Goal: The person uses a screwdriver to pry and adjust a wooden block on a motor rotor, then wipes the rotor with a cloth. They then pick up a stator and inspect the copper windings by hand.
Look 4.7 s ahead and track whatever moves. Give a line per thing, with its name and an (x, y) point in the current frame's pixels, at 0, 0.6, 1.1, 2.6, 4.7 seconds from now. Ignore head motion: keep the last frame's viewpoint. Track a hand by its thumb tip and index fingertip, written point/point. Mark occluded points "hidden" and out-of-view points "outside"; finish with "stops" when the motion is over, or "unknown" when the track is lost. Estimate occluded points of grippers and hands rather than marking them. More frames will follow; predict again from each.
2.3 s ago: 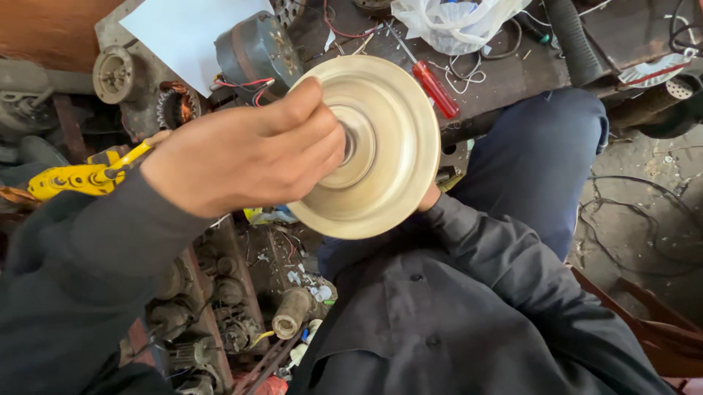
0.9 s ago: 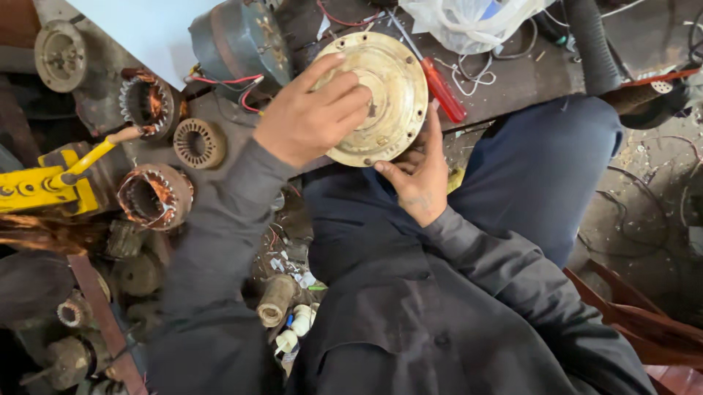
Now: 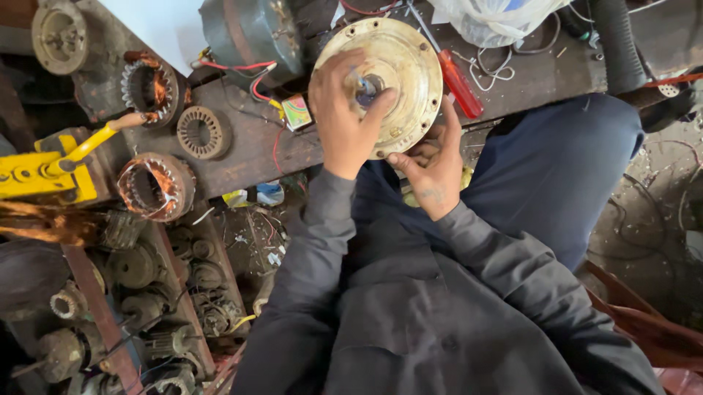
cream round fan motor with shaft: (376, 90) (375, 90) (367, 88) (380, 82) (379, 56)
left hand: (391, 93)/(357, 65) (387, 87)/(352, 76) (378, 88)/(355, 77) (348, 103)/(340, 29) (378, 73)/(339, 34)
right hand: (391, 156)/(449, 98) (391, 157)/(444, 104) (442, 124)/(464, 83) (393, 10)/outside (525, 2)/outside

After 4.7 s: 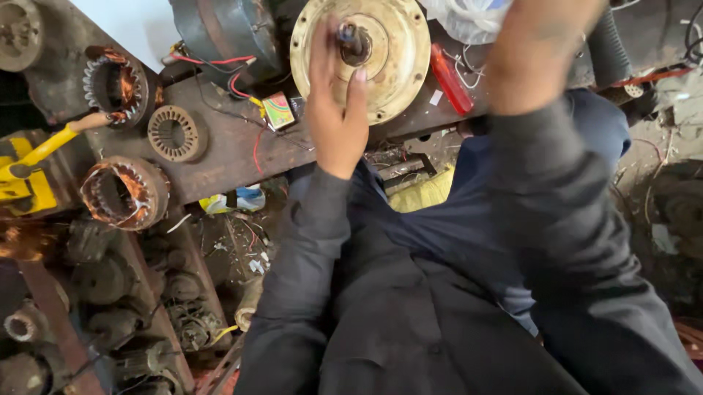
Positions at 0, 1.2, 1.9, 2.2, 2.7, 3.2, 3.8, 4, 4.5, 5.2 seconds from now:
white plastic bag: (467, 18) (525, 7) (405, 209) (386, 224) (409, 197) (397, 210) (406, 213) (392, 215) (399, 228) (350, 118)
left hand: (359, 74)/(319, 34) (488, 136)/(420, 88) (365, 207)/(391, 176) (331, 183)/(359, 184) (420, 217)/(426, 194) (389, 204)/(379, 194) (386, 234)/(383, 212) (386, 246)/(394, 237) (269, 218)/(266, 219) (309, 27)/outside
right hand: (502, 7)/outside outside (570, 120)/(531, 132) (454, 213)/(441, 208) (426, 197)/(424, 190) (408, 198)/(395, 204) (419, 224)/(398, 222) (416, 234)/(392, 227) (471, 199)/(461, 189) outside

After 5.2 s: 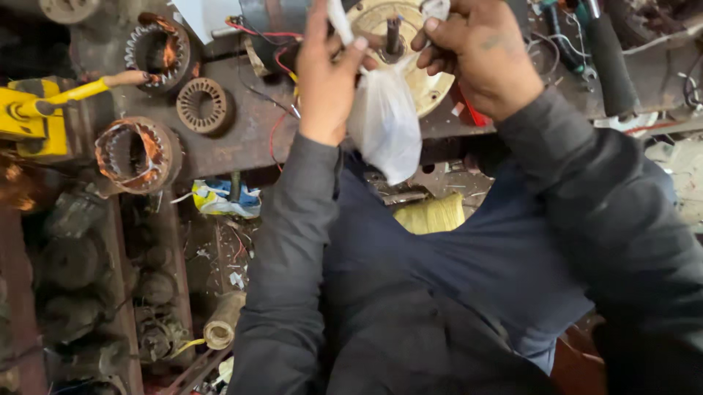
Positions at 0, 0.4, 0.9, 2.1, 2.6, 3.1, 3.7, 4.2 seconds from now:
white plastic bag: (387, 121) (373, 108) (370, 119) (368, 109) (369, 115) (386, 112) (393, 125) (345, 126)
left hand: (363, 40)/outside (384, 31)/outside (382, 49)/(388, 25) (362, 38)/(367, 27) (330, 83)/(335, 75) (398, 55)/(390, 48) (398, 59)/(405, 38) (400, 56)/(393, 12)
right hand: (428, 17)/(418, 10) (415, 15)/outside (413, 15)/(420, 9) (405, 23)/(402, 29) (427, 47)/(438, 38) (411, 37)/(425, 20) (433, 78)/(417, 58) (415, 41)/(422, 18)

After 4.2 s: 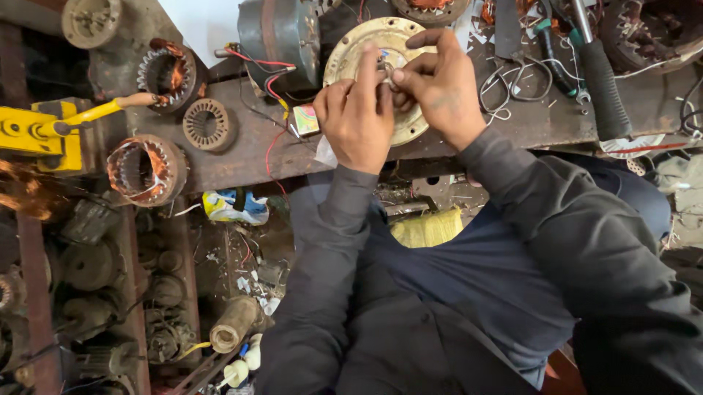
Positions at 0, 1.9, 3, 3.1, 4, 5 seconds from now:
cream round fan motor with shaft: (388, 81) (372, 142) (573, 247) (569, 234) hidden (539, 175)
white plastic bag: (327, 151) (339, 193) (548, 214) (546, 201) hidden hidden
left hand: (380, 85)/(365, 50) (328, 205)/(346, 178) (505, 197)/(494, 168) (512, 182)/(520, 138) (510, 157)/(512, 120) (524, 170)/(544, 121)
right hand: (394, 71)/(399, 50) (373, 126)/(391, 130) (604, 229)/(608, 248) (597, 214)/(601, 235) (537, 144)/(553, 149) (686, 254)/(696, 248)

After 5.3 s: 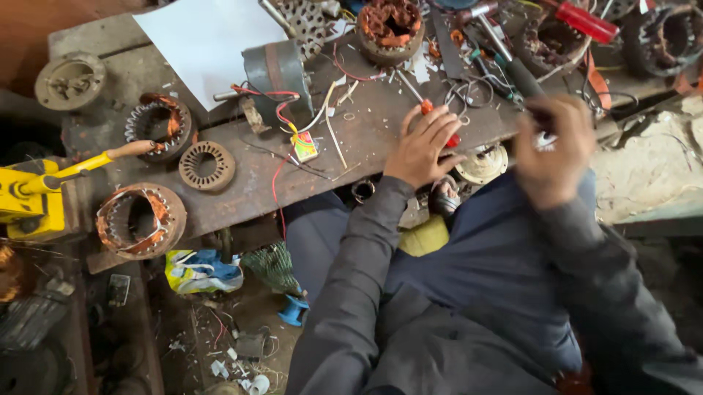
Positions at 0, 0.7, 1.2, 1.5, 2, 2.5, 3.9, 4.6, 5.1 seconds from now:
large stator with copper windings: (390, 30) (380, 37) (385, 38) (395, 37) (464, 143) (509, 150) (496, 132) (478, 127) (491, 131)
left hand: (463, 155)/(460, 117) (470, 163)/(452, 139) (460, 162)/(446, 142) (453, 163)/(436, 141) (504, 212)/(408, 156) (521, 189)/(479, 163) (531, 168)/(517, 156) (523, 126)/(522, 63) (509, 156)/(550, 96)
right hand: (525, 115)/(534, 104) (389, 41)/(396, 13) (400, 27)/(408, 12) (419, 32)/(416, 26) (446, 134)/(423, 122) (499, 135)/(480, 117) (477, 133)/(458, 115) (465, 125)/(432, 113) (466, 123)/(430, 114)

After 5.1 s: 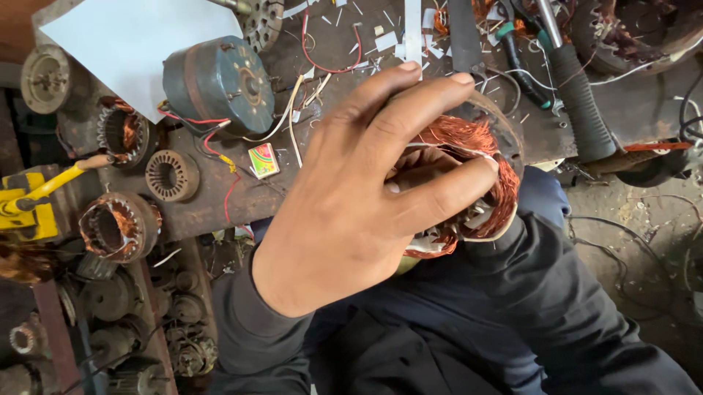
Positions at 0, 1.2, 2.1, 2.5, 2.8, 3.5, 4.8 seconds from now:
large stator with copper windings: (445, 170) (359, 187) (355, 158) (356, 159) (354, 161) (357, 164) (356, 168)
red-handled screwdriver: (424, 150) (424, 150) (403, 138) (380, 106) stops
left hand: (428, 231)/(476, 180) (326, 176)/(310, 135) (341, 136)/(321, 118) (340, 137)/(333, 122) (335, 138)/(337, 128) (343, 145)/(334, 145) (350, 152)/(346, 135)
right hand: (435, 138)/(402, 113) (378, 146)/(386, 122) (381, 129)/(385, 115) (376, 138)/(386, 127) (378, 140)/(392, 129) (380, 147)/(392, 135) (378, 149)/(390, 136)

